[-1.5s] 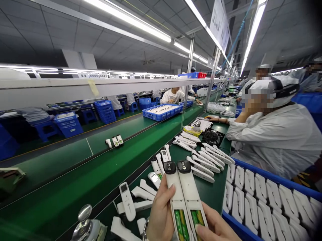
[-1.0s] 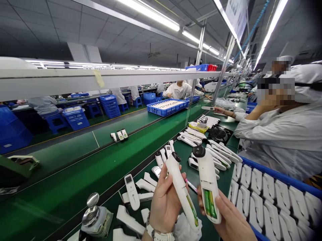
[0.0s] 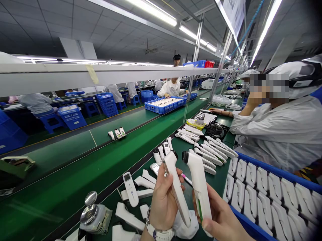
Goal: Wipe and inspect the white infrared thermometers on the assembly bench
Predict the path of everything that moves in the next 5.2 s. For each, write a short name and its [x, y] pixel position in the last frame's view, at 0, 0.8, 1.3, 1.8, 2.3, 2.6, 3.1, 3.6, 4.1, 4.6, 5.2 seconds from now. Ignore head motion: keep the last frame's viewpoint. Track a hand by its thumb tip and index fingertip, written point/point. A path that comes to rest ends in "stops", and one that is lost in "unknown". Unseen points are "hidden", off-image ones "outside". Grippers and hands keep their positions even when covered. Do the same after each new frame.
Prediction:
white infrared thermometer: [177, 187] [177, 187] [177, 187] [170, 180] [167, 178] [158, 174] [153, 173] [159, 175] [162, 176] [158, 175] [175, 188]
white infrared thermometer: [200, 189] [198, 190] [198, 189] [191, 184] [190, 183] [185, 178] [184, 175] [189, 170] [188, 175] [190, 175] [205, 196]
left hand: [171, 171]/[169, 161] [170, 170]/[169, 159] [169, 171]/[166, 159] [174, 168]/[161, 157] [168, 166]/[161, 157] [162, 163]/[148, 156] [158, 162]/[144, 156] [163, 163]/[148, 155] [165, 165]/[151, 156] [162, 166]/[149, 159] [182, 175]/[178, 167]
right hand: [206, 218]/[193, 176] [205, 198]/[190, 180] [204, 194]/[189, 183] [199, 185]/[185, 172] [202, 188]/[189, 180] [200, 179]/[184, 183] [200, 190]/[192, 172] [201, 179]/[204, 163] [199, 184]/[193, 168] [200, 189]/[198, 167] [227, 236]/[198, 194]

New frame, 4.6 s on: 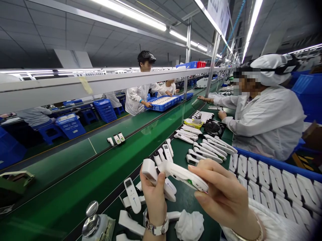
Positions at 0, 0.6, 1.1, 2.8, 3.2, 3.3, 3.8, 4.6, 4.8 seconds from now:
white infrared thermometer: [157, 179] [174, 190] [175, 193] hidden hidden [167, 186] [141, 215] [146, 232] [146, 228]
white infrared thermometer: [185, 176] [199, 197] [204, 218] [125, 136] stops
white infrared thermometer: [167, 152] [167, 152] [167, 152] hidden [168, 155] [168, 155] [167, 164] [162, 208] [163, 202]
left hand: [160, 169]/[148, 163] [180, 177]/[177, 168] [186, 181]/[183, 172] unknown
right hand: [195, 189]/[190, 168] [219, 234]/[191, 195] outside/[202, 239] [128, 137]/[128, 135] [164, 148]/[165, 144] [167, 151]/[167, 148] unknown

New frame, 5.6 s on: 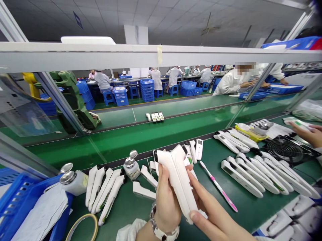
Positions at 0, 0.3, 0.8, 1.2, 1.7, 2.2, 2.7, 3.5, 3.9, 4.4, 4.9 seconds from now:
white infrared thermometer: [176, 185] [175, 185] [174, 184] [180, 186] [182, 183] [182, 181] [182, 180] [177, 174] [180, 179] stops
white infrared thermometer: [185, 181] [185, 182] [184, 182] [191, 183] [198, 180] [198, 180] [197, 179] [200, 172] [199, 175] [198, 177] [204, 176]
right hand: [191, 209]/[188, 174] [194, 206]/[189, 174] [199, 194]/[189, 172] [197, 198]/[190, 168] [206, 179]/[194, 167] [204, 179]/[193, 167] [205, 174]/[192, 164] [206, 172]/[198, 161] [198, 180]/[200, 159] [197, 183]/[197, 163] [201, 181]/[200, 164]

